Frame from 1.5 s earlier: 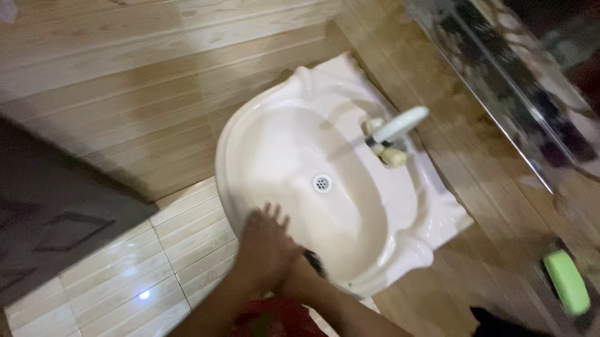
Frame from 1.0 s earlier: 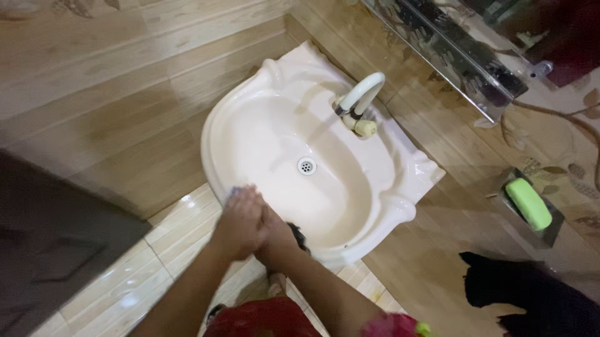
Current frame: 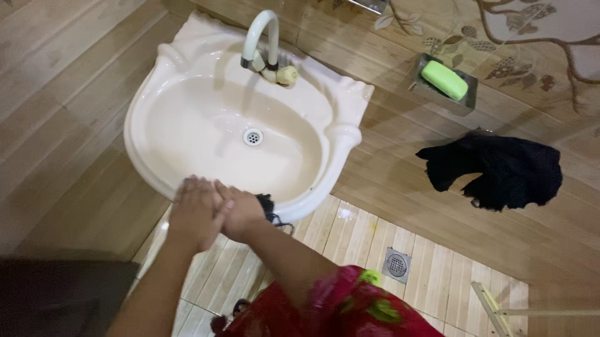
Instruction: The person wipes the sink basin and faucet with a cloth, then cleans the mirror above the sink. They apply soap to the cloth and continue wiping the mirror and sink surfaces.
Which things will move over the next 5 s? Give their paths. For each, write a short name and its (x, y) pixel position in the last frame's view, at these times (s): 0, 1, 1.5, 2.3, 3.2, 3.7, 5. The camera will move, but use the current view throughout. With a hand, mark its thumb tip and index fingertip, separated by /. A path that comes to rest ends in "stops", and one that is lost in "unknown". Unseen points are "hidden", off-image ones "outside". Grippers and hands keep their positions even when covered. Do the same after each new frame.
grey and black knitted cloth: (261, 206) (202, 182) (139, 127) (138, 85) (198, 68) (190, 52) (176, 9)
left hand: (230, 203)/(214, 194) (166, 161)/(154, 144) (128, 118)/(128, 100) (145, 85)/(156, 62) (199, 61)/(205, 41) (181, 55)/(187, 29) (168, 42)/(154, 3)
right hand: (210, 213)/(209, 187) (148, 184)/(153, 154) (88, 135)/(105, 101) (104, 88)/(141, 62) (173, 67)/(199, 43) (189, 69)/(206, 51) (167, 13)/outside

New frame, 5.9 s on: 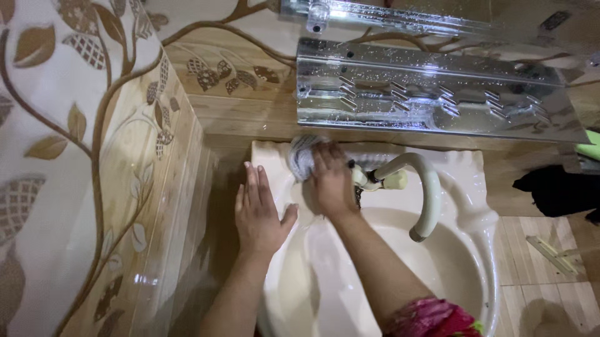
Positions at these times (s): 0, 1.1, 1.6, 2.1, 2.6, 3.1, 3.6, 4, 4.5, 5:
grey and black knitted cloth: (309, 161) (310, 164) (263, 163) (258, 163) (263, 165) (298, 165) (263, 161) (297, 166) (308, 211) (402, 274)
left hand: (293, 206)/(257, 167) (296, 212)/(255, 170) (296, 212)/(249, 174) (291, 210)/(249, 171) (294, 212)/(258, 171) (294, 205)/(259, 172) (296, 206)/(259, 171) (293, 210)/(266, 174) (293, 208)/(278, 176) (303, 212)/(286, 181)
right hand: (309, 178)/(313, 148) (306, 179)/(316, 152) (258, 180)/(255, 152) (257, 174)/(257, 147) (264, 180)/(265, 159) (294, 179)/(305, 159) (264, 181)/(261, 154) (297, 179)/(306, 156) (282, 223)/(272, 209) (404, 240)/(401, 237)

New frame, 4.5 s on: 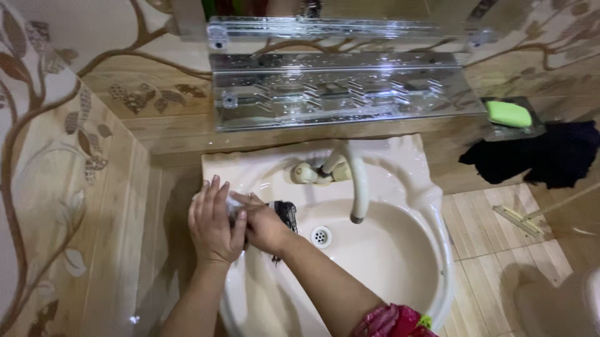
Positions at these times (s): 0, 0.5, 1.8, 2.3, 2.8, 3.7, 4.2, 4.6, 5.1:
grey and black knitted cloth: (262, 213) (361, 262) (358, 194) (443, 237) (393, 179) (344, 69) (334, 84) (425, 76) (466, 77)
left hand: (243, 211)/(225, 183) (256, 214)/(237, 187) (260, 214)/(233, 182) (385, 298)/(376, 242) (344, 163)/(379, 153) (316, 85)/(300, 39) (305, 95)/(283, 54) stops
right hand: (238, 228)/(226, 216) (359, 229)/(358, 226) (345, 208)/(362, 211) (458, 207)/(452, 177) (405, 249)/(434, 196) (353, 85)/(340, 54) (331, 105)/(338, 79) (415, 94)/(426, 73) (461, 93)/(461, 81)

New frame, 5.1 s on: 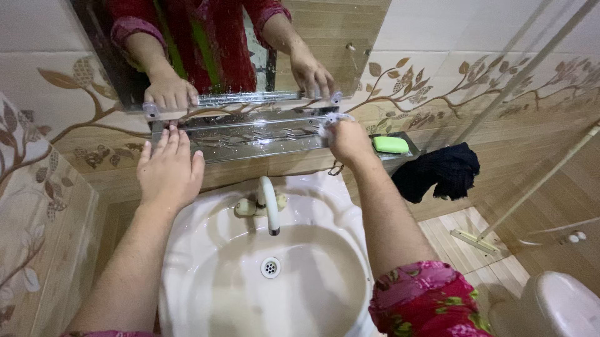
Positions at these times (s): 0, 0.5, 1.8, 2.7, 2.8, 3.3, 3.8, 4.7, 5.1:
grey and black knitted cloth: (332, 129) (316, 110) (205, 131) (268, 126) (276, 125) (314, 126) (328, 128) (351, 138) (285, 125)
left hand: (197, 154)/(179, 130) (211, 155)/(177, 128) (206, 182)/(190, 137) (265, 172)/(253, 132) (276, 172)/(261, 131) (305, 160)/(299, 131) (317, 161)/(314, 131) (353, 171)/(352, 139) (286, 167)/(279, 123)
right hand: (331, 140)/(331, 132) (330, 121)/(317, 101) (199, 164)/(197, 135) (261, 156)/(260, 130) (270, 156)/(268, 129) (305, 154)/(306, 128) (320, 153)/(321, 130) (353, 154)/(358, 149) (287, 154)/(284, 127)

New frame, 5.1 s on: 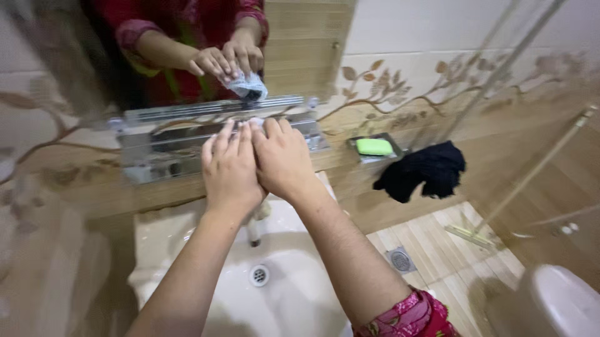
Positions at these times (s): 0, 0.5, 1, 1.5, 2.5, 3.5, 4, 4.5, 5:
grey and black knitted cloth: (253, 125) (145, 143) (145, 153) (142, 150) (201, 141) (287, 126) (298, 129) (309, 135) (318, 126)
left hand: (258, 166)/(247, 123) (153, 185)/(119, 149) (140, 202)/(131, 170) (142, 194)/(124, 163) (196, 187)/(186, 152) (287, 166)/(273, 133) (299, 163)/(290, 134) (316, 181)/(304, 136) (314, 179)/(306, 128)
right hand: (257, 153)/(252, 127) (139, 176)/(126, 147) (147, 192)/(140, 163) (143, 186)/(136, 157) (198, 173)/(196, 147) (283, 157)/(282, 131) (295, 157)/(298, 130) (309, 158)/(308, 139) (314, 153)/(313, 130)

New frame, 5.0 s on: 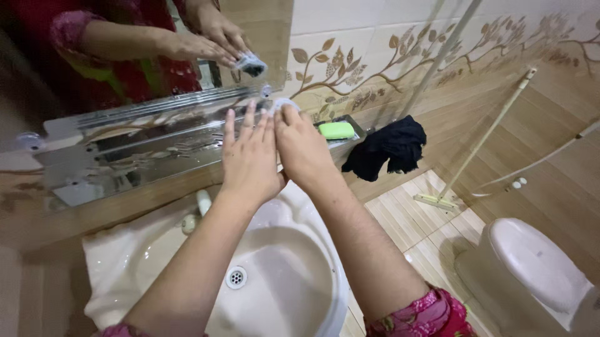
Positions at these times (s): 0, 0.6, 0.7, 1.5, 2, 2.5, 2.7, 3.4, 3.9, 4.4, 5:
grey and black knitted cloth: (282, 109) (103, 136) (81, 149) (93, 165) (87, 155) (108, 149) (138, 141) (237, 121) (280, 115) (290, 121) (341, 145)
left hand: (283, 167)/(269, 112) (163, 203)/(98, 149) (141, 209)/(74, 159) (109, 212)/(83, 181) (111, 208)/(75, 165) (134, 202)/(95, 158) (162, 196)/(126, 151) (257, 175)/(231, 132) (295, 164)/(274, 125) (305, 160)/(290, 120) (308, 170)/(297, 130)
right hand: (281, 139)/(277, 114) (124, 179)/(97, 148) (103, 190)/(77, 159) (113, 196)/(92, 172) (100, 192)/(85, 160) (119, 184)/(104, 153) (149, 178)/(134, 147) (241, 159)/(232, 126) (280, 146)/(275, 117) (298, 142)/(296, 125) (300, 142)/(303, 137)

